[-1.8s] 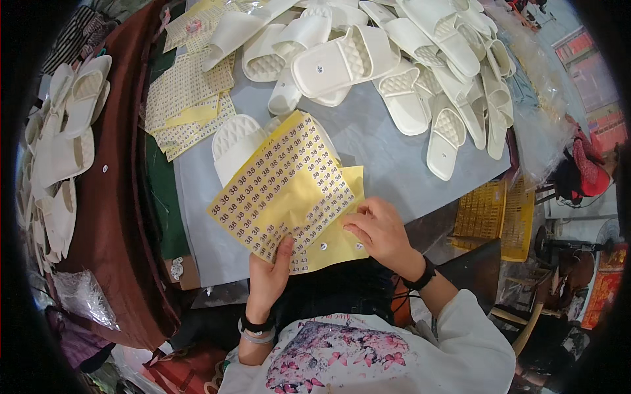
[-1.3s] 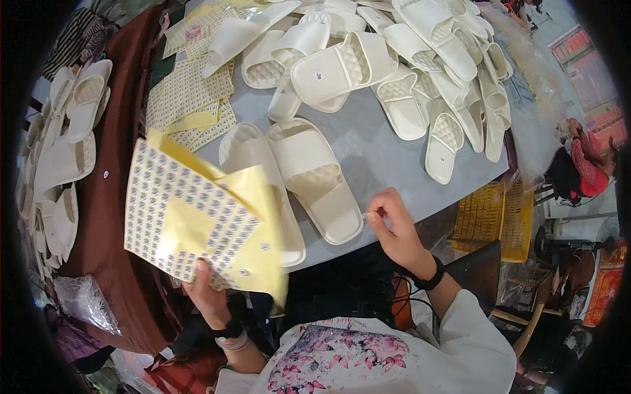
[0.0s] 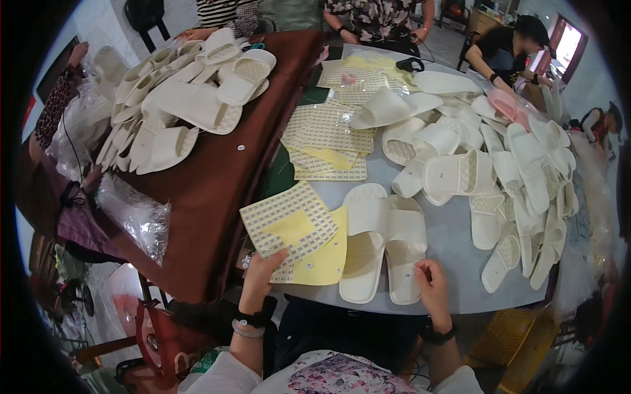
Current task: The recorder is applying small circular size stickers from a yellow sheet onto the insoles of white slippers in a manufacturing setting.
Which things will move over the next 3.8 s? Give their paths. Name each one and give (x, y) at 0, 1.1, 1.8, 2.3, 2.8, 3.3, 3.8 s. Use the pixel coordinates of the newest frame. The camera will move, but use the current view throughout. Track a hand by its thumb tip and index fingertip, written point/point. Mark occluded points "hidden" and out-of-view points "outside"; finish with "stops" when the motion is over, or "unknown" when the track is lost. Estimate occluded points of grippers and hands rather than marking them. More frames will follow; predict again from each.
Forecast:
left hand: (285, 252)/(287, 242) (423, 325)/(434, 315) (415, 318)/(423, 300) (418, 321)/(427, 306) (419, 323)/(435, 304) (418, 303)/(417, 289) (416, 311)/(409, 275)
right hand: (418, 271)/(419, 267) (454, 205)/(453, 206) (462, 209)/(458, 210) (498, 203)/(490, 206) (521, 213)/(513, 208) (454, 200)/(453, 197) (447, 188)/(440, 187)

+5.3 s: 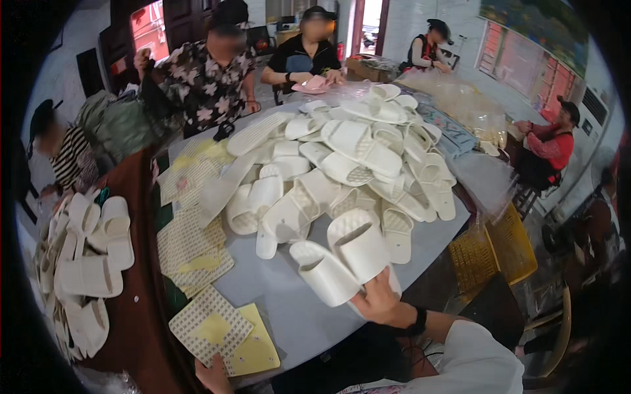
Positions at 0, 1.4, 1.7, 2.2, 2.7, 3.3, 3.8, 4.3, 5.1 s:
yellow size sticker sheets: (221, 333) (265, 314) (274, 325) (223, 332) (231, 329) (232, 331) (228, 330) (232, 338) (247, 334)
black waist bag with strap: hidden (177, 163) (177, 163) (177, 163) (177, 163) (175, 168) (202, 161) (198, 170) (208, 163)
white slipper: (116, 231) (116, 231) (116, 231) (116, 231) (116, 231) (116, 231) (116, 231) (116, 231) (127, 238)
left hand: (217, 355)/(205, 349) (264, 346)/(258, 337) (282, 354)/(277, 346) (234, 358)/(230, 350) (244, 357)/(238, 350) (246, 360)/(241, 352) (241, 356)/(238, 350) (240, 361)/(235, 347) (249, 358)/(247, 345)
right hand: (351, 295)/(356, 263) (330, 296)/(314, 271) (313, 312)/(299, 299) (303, 295)/(295, 293) (204, 170)/(216, 159) (171, 142)/(174, 151) (235, 169)/(241, 177) (226, 277)/(208, 259) (109, 222)/(114, 203)

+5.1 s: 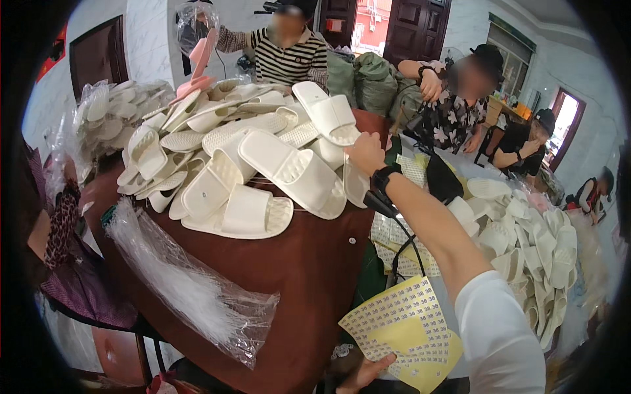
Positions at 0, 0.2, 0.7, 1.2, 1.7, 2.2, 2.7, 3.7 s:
yellow size sticker sheets: (404, 333) (399, 333) (382, 329) (350, 342) (346, 332) (416, 308) (390, 325) (410, 324)
white slipper: (327, 113) (326, 111) (451, 101) (525, 312) (450, 365) (450, 366) (439, 305) (461, 330)
white slipper: (356, 179) (355, 164) (500, 150) (472, 307) stops
left hand: (392, 354)/(392, 342) (387, 354)/(391, 341) (381, 353)/(380, 338) (352, 355)/(355, 351) (345, 347)/(353, 346) (416, 331)/(412, 315) (399, 345)/(393, 323) (399, 349)/(396, 341)
right hand: (345, 150)/(362, 141) (359, 133)/(366, 131) (506, 91)/(503, 98) (518, 264)/(516, 267) (475, 331)/(482, 314) (454, 374)/(465, 352) (453, 294)/(450, 281) (471, 329)/(464, 330)

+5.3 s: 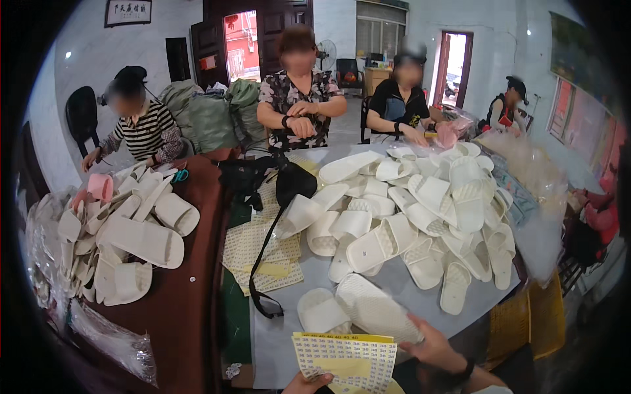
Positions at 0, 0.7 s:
white slipper: (377, 307) (390, 313)
right hand: (402, 348)/(412, 318) (433, 342)/(416, 349)

